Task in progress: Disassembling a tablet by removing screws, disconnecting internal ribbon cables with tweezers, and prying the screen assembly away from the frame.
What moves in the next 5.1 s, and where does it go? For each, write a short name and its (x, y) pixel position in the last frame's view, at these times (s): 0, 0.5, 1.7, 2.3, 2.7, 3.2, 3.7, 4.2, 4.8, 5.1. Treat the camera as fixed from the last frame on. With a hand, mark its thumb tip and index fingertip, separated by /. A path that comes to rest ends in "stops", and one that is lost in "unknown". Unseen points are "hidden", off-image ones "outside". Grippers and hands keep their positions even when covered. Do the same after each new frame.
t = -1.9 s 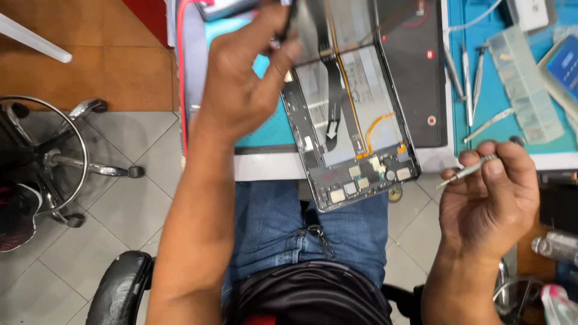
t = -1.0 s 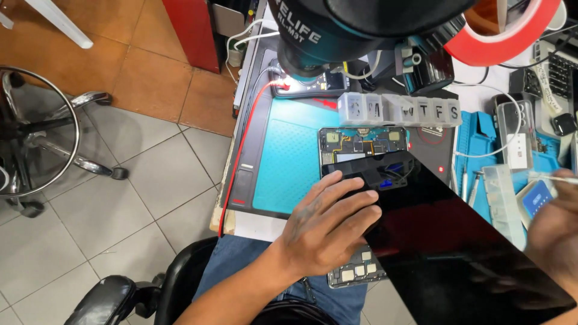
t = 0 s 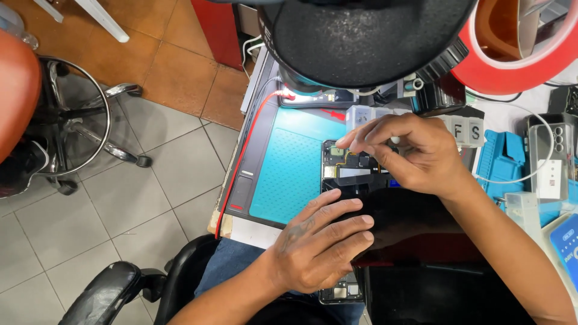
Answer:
precision screwdriver: (390, 143) (391, 143) (397, 143) (396, 144) (395, 144) (358, 147) (351, 146) (346, 149) (341, 152) (350, 142)
right hand: (370, 147)/(372, 144) (368, 146)/(370, 145) (373, 143)/(374, 150) (370, 145)/(373, 151) (369, 145)/(372, 152) (347, 152)/(340, 142) (347, 148)/(334, 133) (333, 157)/(338, 138) (336, 155)/(330, 137) (338, 153)/(331, 132)

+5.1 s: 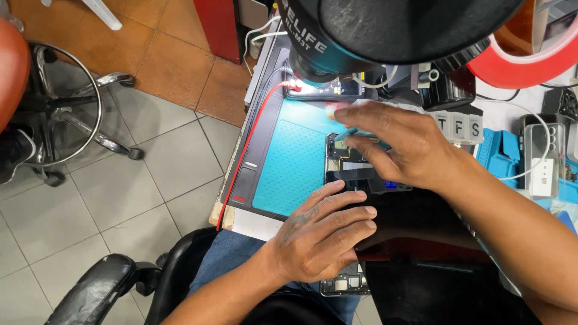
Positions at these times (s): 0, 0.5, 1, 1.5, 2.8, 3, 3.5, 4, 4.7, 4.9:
precision screwdriver: (359, 133) (372, 138) (381, 137) (379, 135) (398, 142) (398, 142) (397, 143) (393, 149) (395, 154) (394, 157)
right hand: (347, 144)/(341, 122) (363, 142)/(366, 120) (374, 141)/(379, 119) (369, 139)/(374, 120) (394, 142)/(408, 116) (394, 144)/(408, 117) (394, 145)/(408, 117) (382, 157)/(398, 132) (388, 158)/(394, 136) (383, 169)/(398, 136)

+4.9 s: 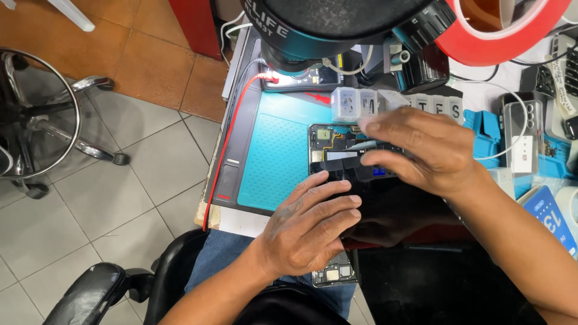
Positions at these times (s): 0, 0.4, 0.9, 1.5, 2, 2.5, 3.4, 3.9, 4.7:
precision screwdriver: (372, 144) (372, 142) (374, 140) (378, 143) (481, 109) (460, 128) (427, 129) (464, 133) (391, 133)
left hand: (354, 249)/(357, 214) (349, 249)/(356, 214) (347, 248)/(358, 216) (348, 247)/(359, 213) (350, 237)/(361, 214) (348, 240)/(364, 214) (347, 242)/(361, 214) stops
right hand: (363, 157)/(374, 123) (369, 152)/(365, 123) (368, 149)/(369, 126) (358, 157)/(365, 126) (476, 111)/(515, 87) (435, 119)/(447, 118) (410, 117)/(417, 112) (454, 137)/(508, 117) (393, 135)/(410, 114)

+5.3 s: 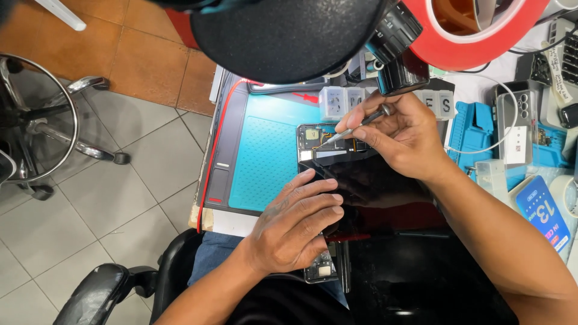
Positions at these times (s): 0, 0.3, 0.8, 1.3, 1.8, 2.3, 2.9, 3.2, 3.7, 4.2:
black tablet screen panel: (406, 239) (406, 240) (406, 240) (408, 244) (404, 254) stops
precision screwdriver: (354, 127) (353, 128) (353, 128) (351, 136) (398, 186) (388, 186) (394, 188) (395, 187) (396, 187) (401, 186)
left hand: (328, 250)/(341, 211) (327, 249)/(340, 212) (329, 249)/(340, 211) (331, 247)/(337, 210) (331, 252)/(334, 202) stops
right hand: (352, 129)/(357, 120) (352, 129)/(357, 120) (353, 129)/(358, 120) (349, 144)/(354, 121) (413, 193)/(453, 172) (398, 194)/(432, 177) (402, 197)/(436, 181) (403, 196)/(439, 180) (404, 196)/(439, 179) (404, 194)/(446, 168)

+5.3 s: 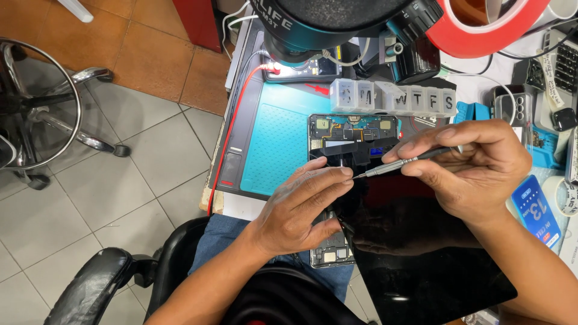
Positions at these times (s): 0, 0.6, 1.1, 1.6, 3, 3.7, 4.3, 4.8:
black tablet screen panel: (409, 231) (409, 231) (407, 229) (404, 229) (405, 227) (403, 224) (405, 225) (403, 220)
precision screwdriver: (408, 162) (408, 163) (366, 141) (345, 132) (345, 127) (345, 130) (348, 131) (538, 166)
left hand: (342, 227)/(349, 183) (340, 228)/(348, 183) (347, 230)/(349, 197) (347, 229)/(347, 198) (346, 229)/(346, 196) (343, 230)/(347, 196) (345, 231)/(348, 199) (347, 233)/(351, 199)
right hand: (407, 169)/(446, 144) (408, 171)/(447, 147) (367, 148)/(388, 125) (343, 139)/(354, 118) (343, 142)/(336, 113) (336, 143)/(341, 115) (344, 139)/(341, 113) (542, 168)/(524, 165)

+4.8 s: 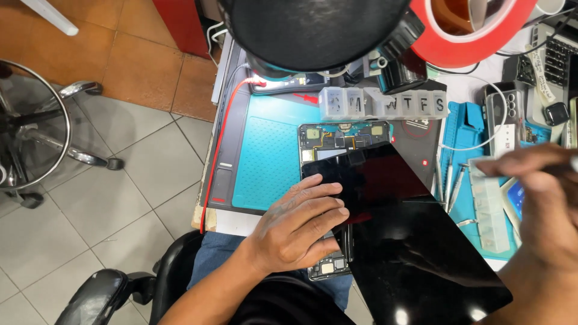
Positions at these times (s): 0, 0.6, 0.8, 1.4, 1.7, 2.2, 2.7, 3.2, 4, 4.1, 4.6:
black tablet screen panel: (399, 233) (394, 240) (397, 242) (405, 243) (398, 233) (404, 227) (409, 226) (398, 220) stops
precision screwdriver: (533, 169) (490, 278) (509, 288) (524, 296) (512, 286) (531, 284) (523, 283) (510, 289) (527, 288) (519, 290) (468, 287)
left hand: (342, 248)/(345, 212) (343, 256)/(345, 219) (340, 254)/(344, 218) (340, 244)/(349, 213) (333, 222)/(349, 207) (331, 209)/(347, 194) (333, 223)/(349, 194) (332, 216)/(344, 187) (325, 213)/(336, 185) (323, 212)/(335, 183) (328, 213)/(337, 180)
right hand: (537, 172)/(519, 168) (505, 311)/(474, 256) (501, 314)/(516, 281) (509, 307)/(495, 275) (496, 291)/(484, 262) (513, 267)/(506, 240) (511, 264)/(505, 238) (481, 265)/(490, 249) (531, 266)/(506, 243) (537, 278)/(495, 251) (448, 267)/(437, 262)

